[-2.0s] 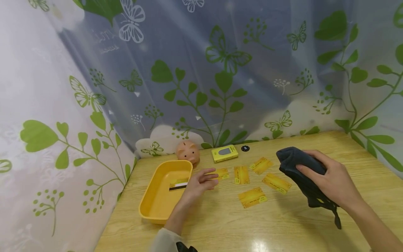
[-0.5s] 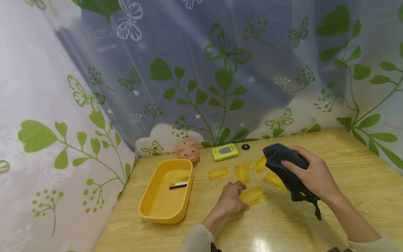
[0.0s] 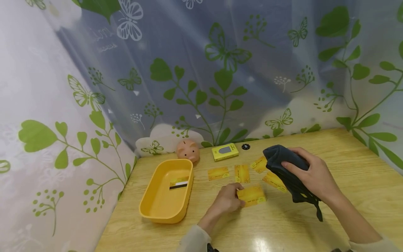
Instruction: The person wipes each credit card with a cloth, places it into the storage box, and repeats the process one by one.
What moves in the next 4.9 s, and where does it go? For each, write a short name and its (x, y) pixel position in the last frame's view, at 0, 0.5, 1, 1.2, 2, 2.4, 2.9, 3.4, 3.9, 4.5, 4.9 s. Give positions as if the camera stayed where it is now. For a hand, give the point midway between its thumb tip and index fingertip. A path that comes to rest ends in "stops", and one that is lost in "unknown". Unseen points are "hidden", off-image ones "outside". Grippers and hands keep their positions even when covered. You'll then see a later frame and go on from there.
dark blue cloth: (289, 170) (298, 181) (290, 180) (278, 179) (245, 179) (245, 177) (258, 170) (263, 167) (245, 180) (246, 179) (252, 175)
yellow credit card: (251, 195) (244, 187) (241, 176) (242, 173) (222, 173) (222, 171) (227, 164) (231, 163) (221, 171) (222, 171) (226, 163)
left hand: (243, 193) (238, 179) (232, 173) (235, 172) (232, 167) (229, 165) (225, 164) (226, 164) (228, 165) (229, 165) (225, 163)
right hand: (279, 155) (285, 162) (278, 163) (266, 162) (234, 165) (236, 163) (249, 155) (255, 152) (235, 166) (236, 165) (243, 160)

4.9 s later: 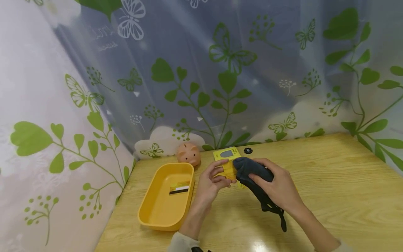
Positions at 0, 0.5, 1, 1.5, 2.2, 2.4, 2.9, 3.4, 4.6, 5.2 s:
dark blue cloth: (257, 181) (265, 174) (247, 185) (249, 186) (266, 174) (273, 171) (272, 171) (272, 170) (250, 187) (257, 182)
yellow credit card: (229, 169) (231, 166) (223, 174) (224, 175) (230, 166) (232, 165) (234, 169) (237, 170) (226, 177) (230, 170)
right hand: (248, 166) (255, 159) (239, 171) (240, 171) (257, 159) (264, 155) (263, 154) (264, 154) (239, 171) (248, 165)

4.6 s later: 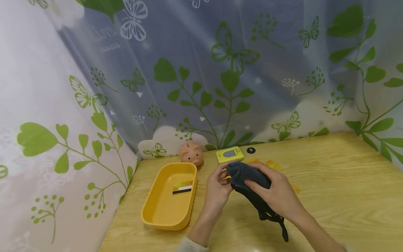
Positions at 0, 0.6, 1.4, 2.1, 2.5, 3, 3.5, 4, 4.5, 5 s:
dark blue cloth: (253, 187) (261, 182) (274, 172) (253, 186) (256, 183) (270, 175) (274, 172) (258, 183) (257, 184) (274, 173)
yellow credit card: (229, 177) (232, 170) (238, 164) (229, 175) (231, 172) (237, 165) (238, 165) (231, 171) (231, 173) (239, 165)
right hand: (242, 170) (251, 164) (264, 155) (243, 170) (247, 167) (260, 158) (265, 155) (248, 166) (246, 168) (265, 156)

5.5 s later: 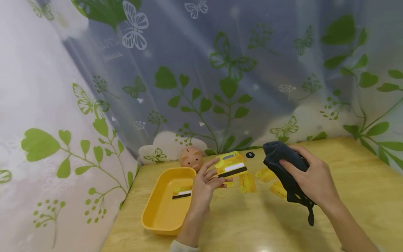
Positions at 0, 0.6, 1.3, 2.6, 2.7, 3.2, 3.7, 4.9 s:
dark blue cloth: (287, 172) (308, 176) (312, 177) (310, 179) (310, 179) (310, 181) (304, 179) (286, 172)
yellow credit card: (230, 167) (188, 164) (173, 175) (181, 191) stops
left hand: (221, 165) (179, 163) (165, 173) (173, 184) (173, 184) (178, 178) (192, 171) (217, 178)
right hand: (277, 153) (299, 157) (301, 159) (300, 160) (300, 160) (300, 162) (295, 161) (277, 154)

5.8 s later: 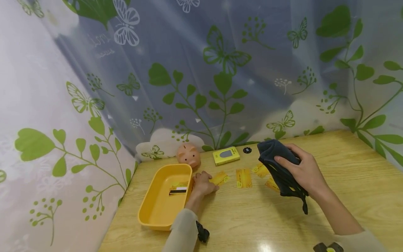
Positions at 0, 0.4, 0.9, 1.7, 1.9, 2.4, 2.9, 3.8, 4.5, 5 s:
dark blue cloth: (281, 168) (282, 168) (283, 167) (282, 167) (283, 167) (283, 167) (283, 167) (283, 168) (275, 169) (251, 175)
yellow credit card: (219, 178) (219, 179) (222, 179) (221, 179) (221, 179) (222, 179) (222, 179) (219, 177) (231, 165) (226, 165)
left hand: (215, 181) (215, 178) (218, 179) (216, 180) (216, 179) (216, 180) (216, 180) (216, 176) (223, 161) (230, 161)
right hand: (272, 150) (272, 150) (274, 149) (273, 150) (274, 149) (274, 149) (274, 150) (274, 150) (266, 151) (242, 158)

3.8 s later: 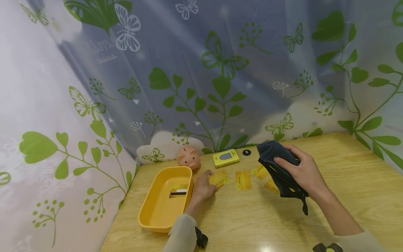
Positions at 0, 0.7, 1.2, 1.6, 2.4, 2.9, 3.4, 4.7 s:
dark blue cloth: (281, 169) (273, 170) (249, 176) (241, 178) (250, 173) (266, 168) (269, 167) (249, 175)
yellow credit card: (219, 179) (230, 167) (225, 167) (225, 166) (225, 166) (232, 163) (231, 161) (223, 164)
left hand: (216, 178) (222, 163) (228, 163) (230, 166) (228, 162) (224, 162) (222, 161) (228, 161)
right hand: (272, 151) (264, 152) (240, 160) (232, 162) (242, 158) (259, 152) (261, 150) (241, 159)

